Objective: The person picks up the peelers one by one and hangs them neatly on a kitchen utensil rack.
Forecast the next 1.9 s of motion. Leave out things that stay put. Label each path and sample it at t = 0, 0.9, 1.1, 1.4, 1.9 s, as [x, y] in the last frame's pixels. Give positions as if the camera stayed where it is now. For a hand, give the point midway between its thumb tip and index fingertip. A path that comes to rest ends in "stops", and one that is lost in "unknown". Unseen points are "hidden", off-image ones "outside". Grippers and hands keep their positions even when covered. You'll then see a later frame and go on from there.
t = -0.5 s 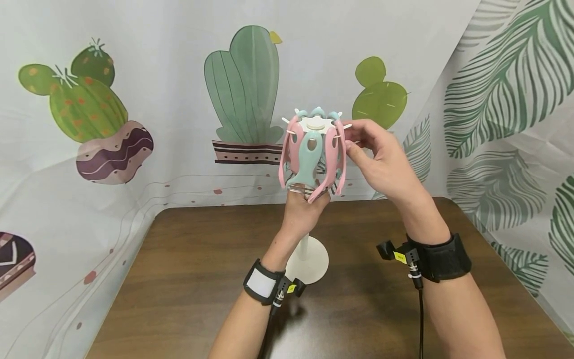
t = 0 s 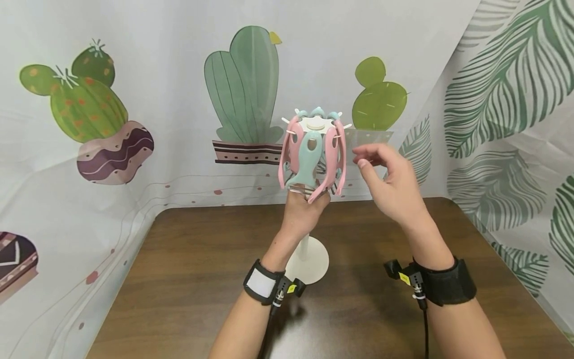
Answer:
right hand: [353, 157] [349, 218] [350, 228] [352, 239] [349, 242]

